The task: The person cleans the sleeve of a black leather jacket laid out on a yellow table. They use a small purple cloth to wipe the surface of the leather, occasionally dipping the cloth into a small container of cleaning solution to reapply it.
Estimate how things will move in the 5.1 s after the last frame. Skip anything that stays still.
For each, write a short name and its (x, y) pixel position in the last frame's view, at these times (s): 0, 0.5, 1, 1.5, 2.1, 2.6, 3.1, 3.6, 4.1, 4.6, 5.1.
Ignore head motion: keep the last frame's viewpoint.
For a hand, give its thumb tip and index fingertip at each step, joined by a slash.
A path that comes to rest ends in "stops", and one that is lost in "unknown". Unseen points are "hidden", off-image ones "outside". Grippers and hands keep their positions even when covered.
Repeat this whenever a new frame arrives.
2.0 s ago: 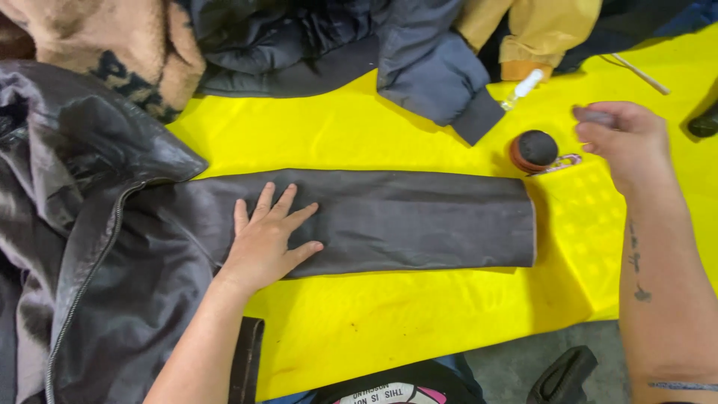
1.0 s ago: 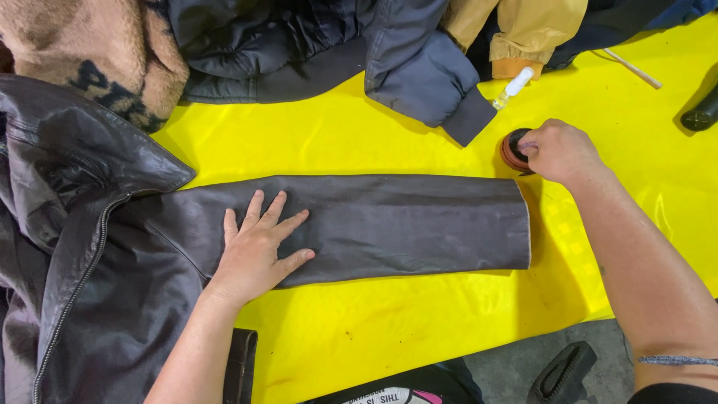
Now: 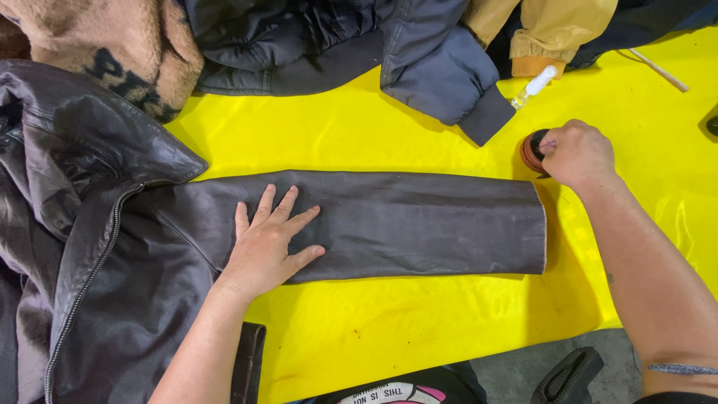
small purple cloth: (546, 145) (559, 138) (541, 148) (538, 149) (538, 153) (542, 137) (402, 180) (341, 188) (336, 175) (339, 183) (333, 190)
small round brown container: (540, 151) (539, 155) (530, 157) (528, 158) (528, 160) stops
right hand: (541, 151)/(542, 147) (548, 140)/(552, 141) (537, 154)/(534, 152) (532, 153)/(532, 151) (532, 155)/(532, 155) (547, 131)/(535, 128) (411, 167)/(398, 170) (348, 174)/(332, 182) (329, 182)/(327, 173) (329, 189)/(327, 185) (329, 196)/(326, 190)

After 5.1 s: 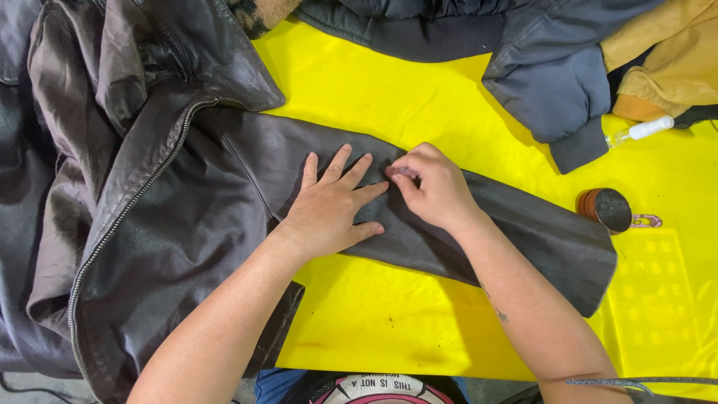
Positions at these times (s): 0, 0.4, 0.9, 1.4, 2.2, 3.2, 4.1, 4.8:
small purple cloth: (401, 172) (414, 167) (402, 180) (405, 179) (397, 161) (397, 173) (395, 178) (417, 157)
left hand: (381, 229)/(380, 188) (380, 230)/(379, 189) (380, 230)/(379, 189) (379, 230)/(378, 189) (378, 231)/(368, 188) (369, 223)/(367, 192) (366, 223)/(366, 192) (382, 223)/(378, 181)
right hand: (394, 176)/(393, 169) (405, 171)/(401, 166) (395, 182)/(392, 179) (396, 181)/(392, 179) (388, 165)/(388, 161) (385, 175)/(382, 174) (384, 177)/(381, 176) (411, 157)/(404, 149)

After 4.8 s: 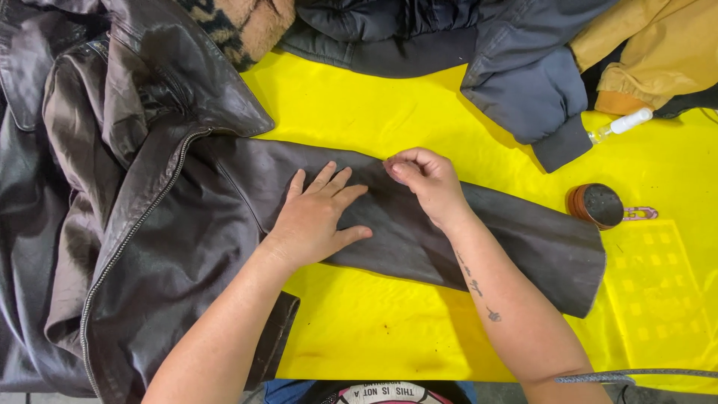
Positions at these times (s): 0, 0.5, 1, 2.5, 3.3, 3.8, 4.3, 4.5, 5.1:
small purple cloth: (398, 166) (392, 181) (400, 179) (383, 186) (390, 182) (389, 184) (393, 193) (406, 187) (410, 191)
left hand: (367, 231)/(363, 191) (372, 234)/(364, 200) (369, 234)/(368, 196) (368, 239)/(368, 209) (369, 239)/(371, 209) (370, 239)/(369, 210) (369, 238)/(371, 210) (369, 235)/(371, 211) (384, 246)/(381, 218)
right hand: (392, 167)/(386, 159) (381, 186)/(381, 178) (387, 185)/(383, 182) (368, 188)/(367, 185) (376, 187)/(376, 185) (374, 191)/(373, 190) (381, 196)/(379, 193) (394, 195)/(393, 191) (398, 197)/(397, 192)

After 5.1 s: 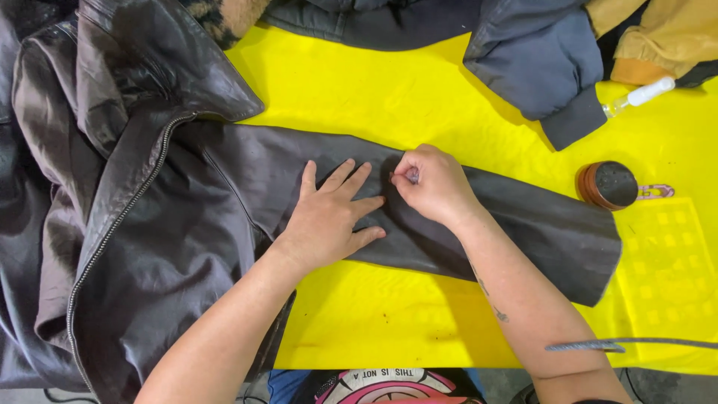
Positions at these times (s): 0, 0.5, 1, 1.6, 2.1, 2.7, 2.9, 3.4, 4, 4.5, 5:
small purple cloth: (409, 175) (408, 177) (410, 179) (412, 179) (422, 159) (380, 174) (383, 179) (384, 180) (387, 178) (473, 122) (400, 159)
left hand: (382, 234)/(378, 204) (382, 233)/(378, 203) (382, 235)/(379, 203) (381, 234)/(379, 203) (374, 228)/(375, 202) (355, 205)/(330, 144) (355, 203)/(328, 142) (353, 202)/(327, 143) (354, 201)/(328, 142) (356, 202)/(329, 142) (354, 194)/(344, 149)
right hand: (396, 181)/(395, 176) (397, 188)/(393, 184) (396, 191)/(393, 184) (396, 191)/(396, 185) (417, 142)/(416, 144) (370, 180)/(369, 161) (367, 181)/(366, 173) (371, 183)/(372, 176) (374, 182)/(376, 172) (475, 114)/(474, 111) (393, 160)/(397, 148)

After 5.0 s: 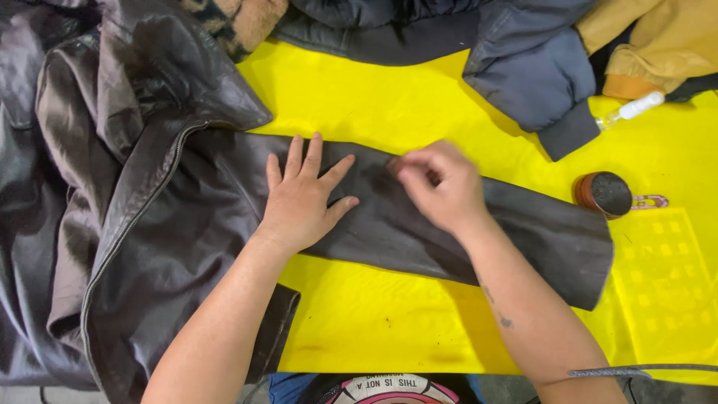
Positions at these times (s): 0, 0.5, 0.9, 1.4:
small purple cloth: (402, 166) (367, 220) (410, 167) (405, 174)
left hand: (357, 200)/(348, 156) (344, 235)/(346, 184) (346, 242)/(345, 175) (352, 240)/(347, 173)
right hand: (396, 167)/(399, 156) (356, 223)/(349, 219) (395, 171)/(401, 156) (388, 176)/(394, 164)

